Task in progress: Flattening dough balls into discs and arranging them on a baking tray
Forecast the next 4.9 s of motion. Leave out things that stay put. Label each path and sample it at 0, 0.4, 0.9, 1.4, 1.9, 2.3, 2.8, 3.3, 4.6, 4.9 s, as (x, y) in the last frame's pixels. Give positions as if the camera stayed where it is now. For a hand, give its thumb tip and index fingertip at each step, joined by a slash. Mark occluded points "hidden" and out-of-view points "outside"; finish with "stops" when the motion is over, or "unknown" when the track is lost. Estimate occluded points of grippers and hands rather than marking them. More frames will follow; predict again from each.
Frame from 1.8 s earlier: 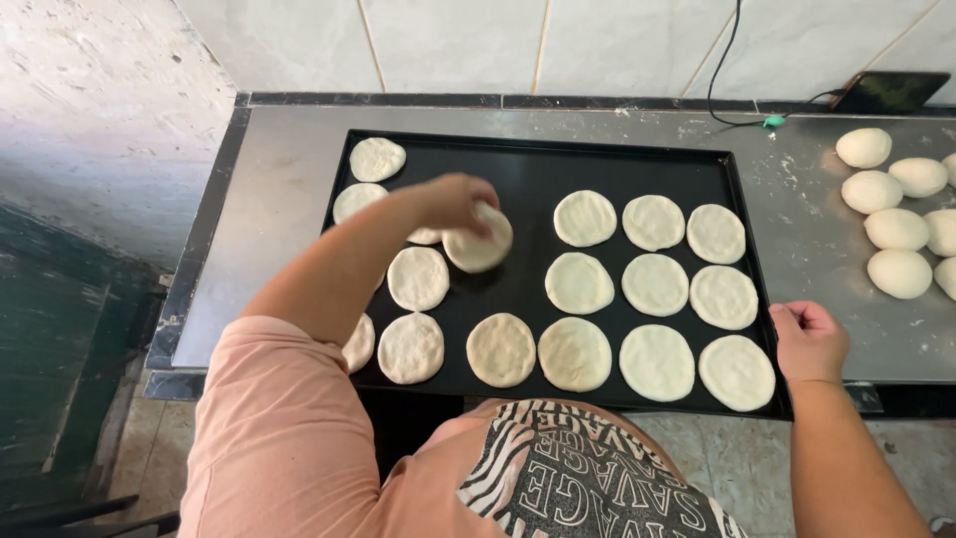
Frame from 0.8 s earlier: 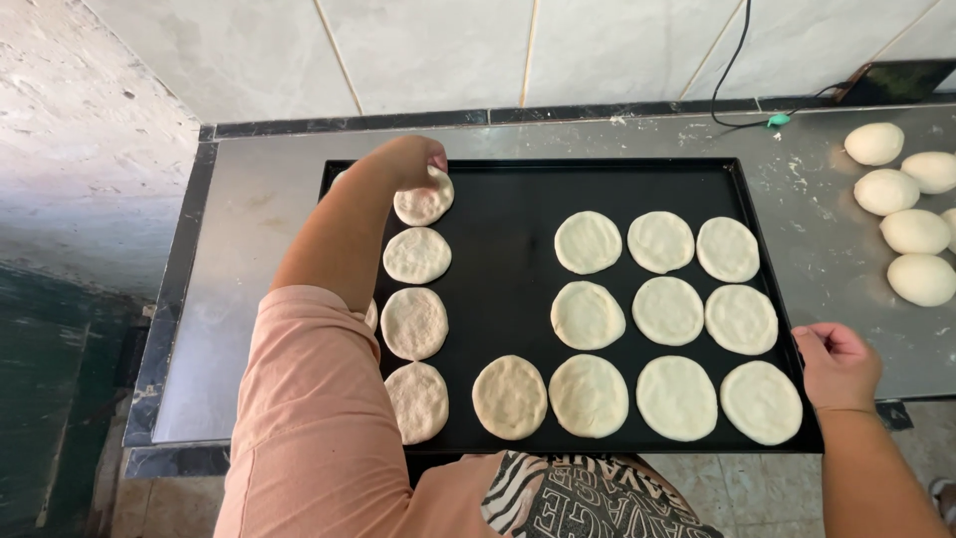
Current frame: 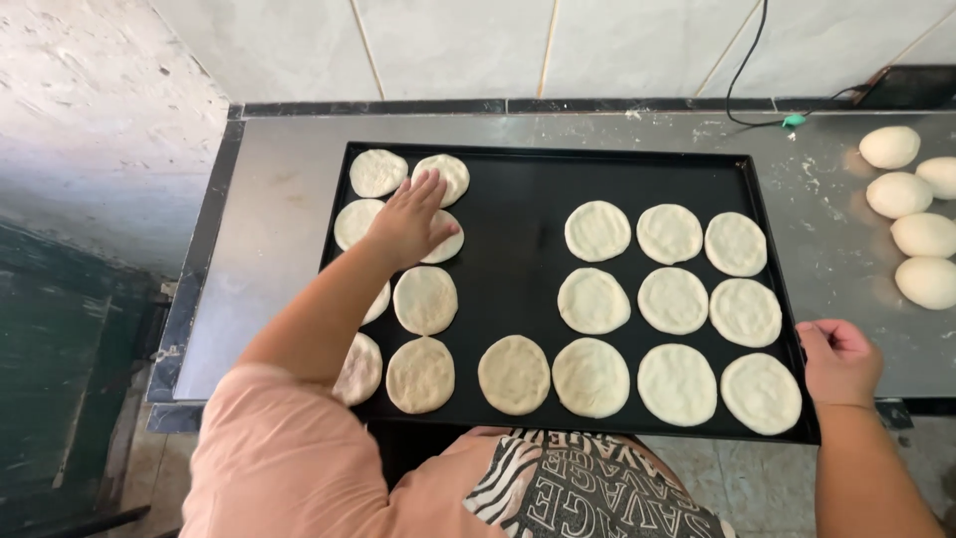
flat dough disc: (514, 374) (514, 374) (514, 374) (514, 374) (514, 374) (513, 371) (510, 379) (490, 374) stops
left hand: (459, 227)/(444, 183) (462, 258)/(444, 219) (457, 303)/(441, 246) (429, 194)/(395, 168) (476, 229)/(456, 196) (516, 379)/(513, 335) (509, 377)/(511, 350) (470, 394)/(470, 364) (484, 357)/(473, 330) (531, 371)/(505, 338)
right hand: (805, 321)/(806, 329) (801, 321)/(801, 327) (801, 320)/(801, 325) (804, 320)/(804, 325) (799, 323)/(800, 327) (680, 321)/(681, 321) (516, 391)/(525, 362) (491, 387)/(504, 363) (500, 365)/(510, 350) (579, 352)/(588, 344)

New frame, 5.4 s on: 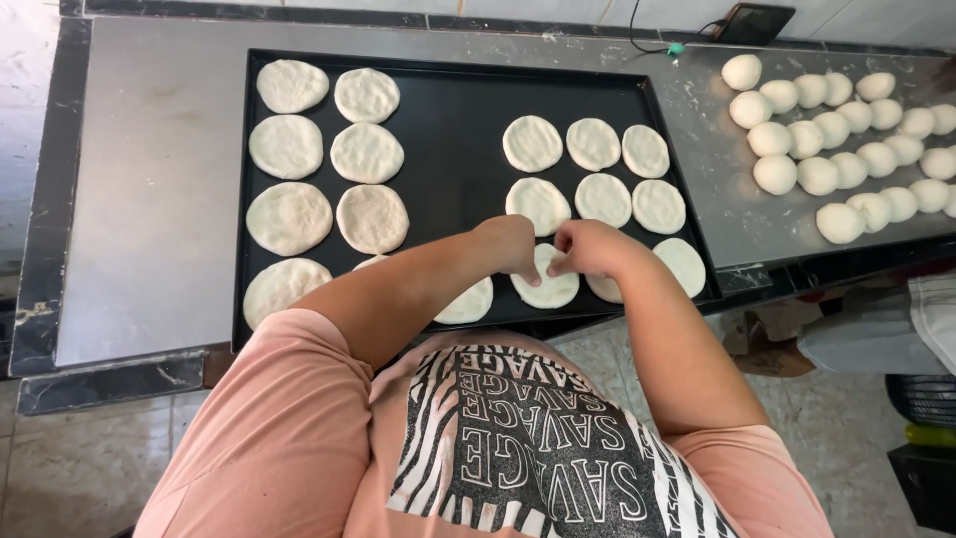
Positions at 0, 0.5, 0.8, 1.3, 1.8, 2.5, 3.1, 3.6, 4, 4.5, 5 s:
flat dough disc: (545, 276) (512, 239) (450, 227) stops
flat dough disc: (538, 205) (538, 205) (538, 205) (538, 205) (536, 208) (533, 212) (468, 168) (435, 166) (434, 166) (433, 167) (441, 162)
left hand: (540, 278)/(525, 256) (505, 237)/(501, 197) (444, 227)/(440, 197) (438, 229)/(444, 197) (423, 199)/(446, 181) (522, 205)/(517, 198) (464, 161)/(463, 122) (425, 154)/(430, 127) (416, 152)/(434, 127) (422, 164)/(426, 135) (458, 179)/(455, 141)
right hand: (552, 276)/(560, 258) (524, 236)/(528, 208) (459, 225)/(461, 196) (457, 228)/(459, 201) (479, 207)/(484, 188) (539, 222)/(543, 201) (474, 167)/(477, 132) (438, 160)/(452, 128) (442, 156)/(450, 133) (443, 177)/(443, 139) (496, 154)/(496, 118)

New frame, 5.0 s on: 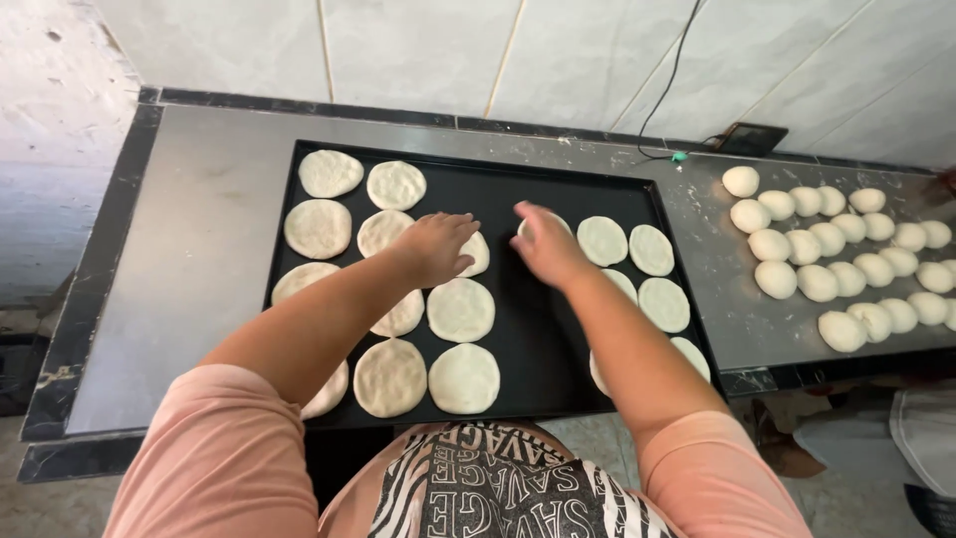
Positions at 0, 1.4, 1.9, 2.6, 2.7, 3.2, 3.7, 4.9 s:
flat dough disc: (547, 230) (477, 190) (457, 196) (461, 194) stops
left hand: (477, 264)/(477, 228) (486, 189)/(472, 179) (454, 179)/(452, 170) (448, 190)/(446, 178) (450, 203)/(444, 190) (480, 308)/(458, 274) (487, 311)/(477, 267) (503, 427)/(506, 414)
right hand: (514, 243)/(517, 210) (485, 188)/(490, 170) (462, 190)/(472, 180) (470, 197)/(471, 182) (476, 205)/(478, 194) (496, 317)/(474, 260) (510, 271)/(500, 233) (611, 251)/(603, 240)

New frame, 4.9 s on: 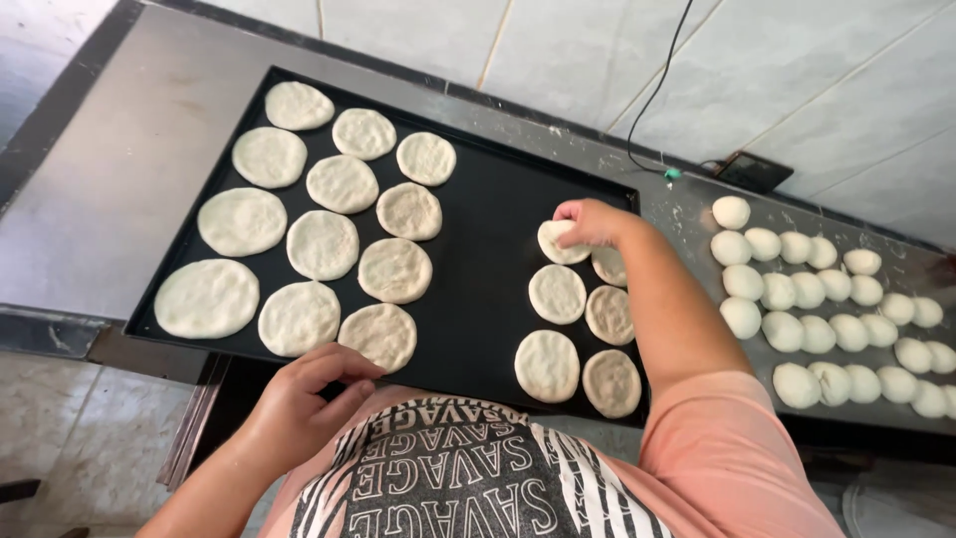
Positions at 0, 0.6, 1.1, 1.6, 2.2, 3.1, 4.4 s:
flat dough disc: (563, 241) (460, 346) (462, 355) stops
flat dough disc: (547, 366) (547, 366) (547, 366) (547, 366) (547, 366) (548, 370) (464, 292)
left hand: (371, 383)/(380, 371) (460, 344)/(453, 328) (450, 362)/(452, 328) (447, 342)/(452, 323) (482, 401)/(493, 354) (540, 355)/(534, 338) (478, 283)/(481, 255)
right hand: (561, 245)/(556, 232) (468, 356)/(469, 328) (457, 369)/(467, 329) (459, 367)/(475, 321) (564, 353)/(576, 339) (559, 375)/(568, 354) (478, 276)/(490, 258)

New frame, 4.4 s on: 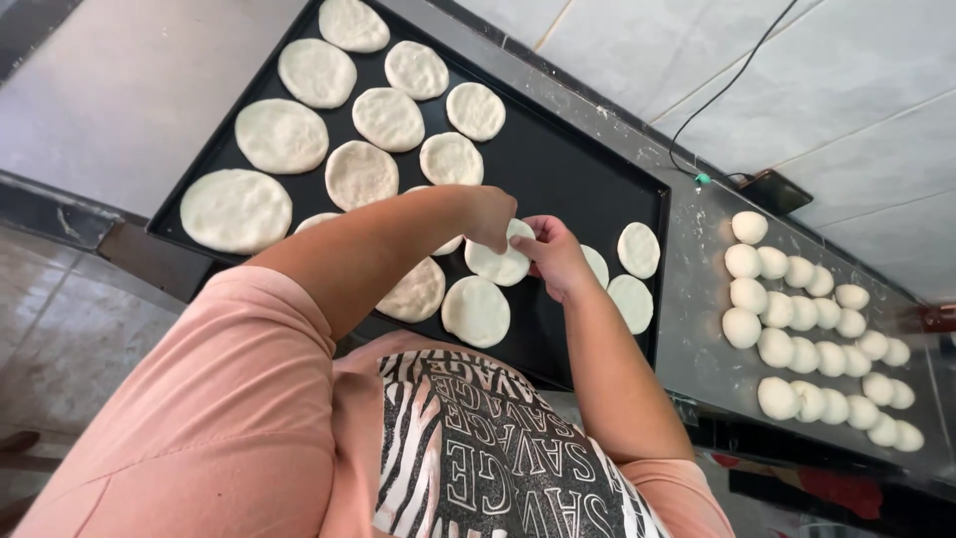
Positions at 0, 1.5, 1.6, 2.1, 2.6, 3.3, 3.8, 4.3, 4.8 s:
flat dough disc: (593, 267) (573, 278) (573, 275) (572, 224) (511, 186) stops
left hand: (504, 248)/(509, 222) (561, 257)/(561, 239) (566, 263)/(566, 246) (574, 218)/(579, 201) (515, 183)/(518, 161) (501, 169)/(514, 158) (378, 118)/(377, 107) (158, 99)/(161, 91) (176, 110)/(180, 102)
right hand: (508, 241)/(520, 226) (570, 267)/(582, 256) (576, 266)/(586, 255) (582, 215)/(592, 191) (510, 186)/(533, 161) (533, 192)/(547, 174) (636, 251)/(643, 229) (644, 247)/(649, 238) (643, 265)/(656, 241)

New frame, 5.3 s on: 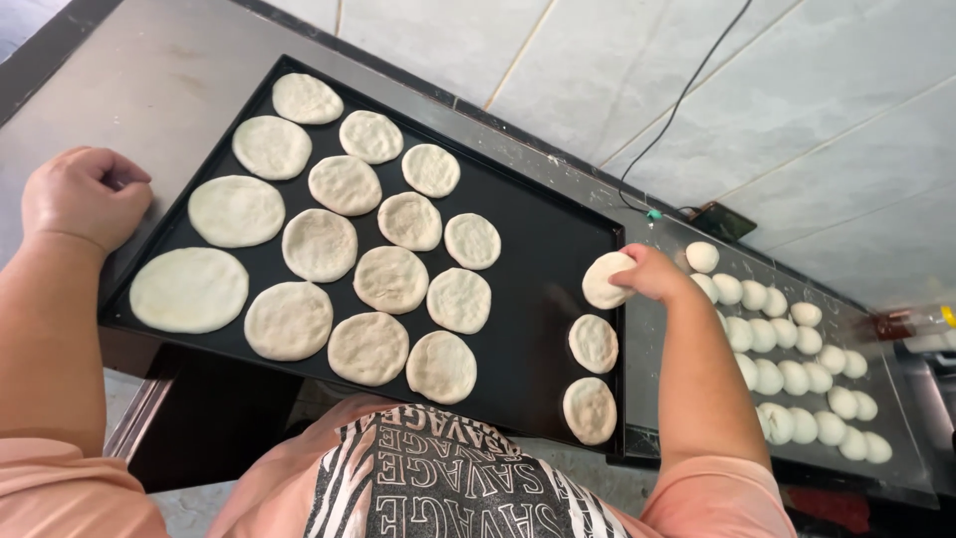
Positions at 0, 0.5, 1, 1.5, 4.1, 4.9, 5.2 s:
flat dough disc: (608, 279) (497, 187) (474, 183) (476, 189) (498, 189) stops
flat dough disc: (593, 344) (593, 344) hidden hidden (607, 343) (525, 381) (529, 388)
left hand: (127, 189)/(146, 187) (132, 190)/(144, 188) (129, 190)/(141, 190) (132, 190)/(141, 192) (153, 188)/(158, 174) (139, 190)/(146, 181) (146, 190)/(147, 181)
right hand: (611, 278)/(615, 261) (500, 197)/(499, 166) (485, 194)/(478, 165) (488, 202)/(483, 169) (602, 348)/(607, 330) (521, 379)/(527, 363) (526, 388)/(536, 370)

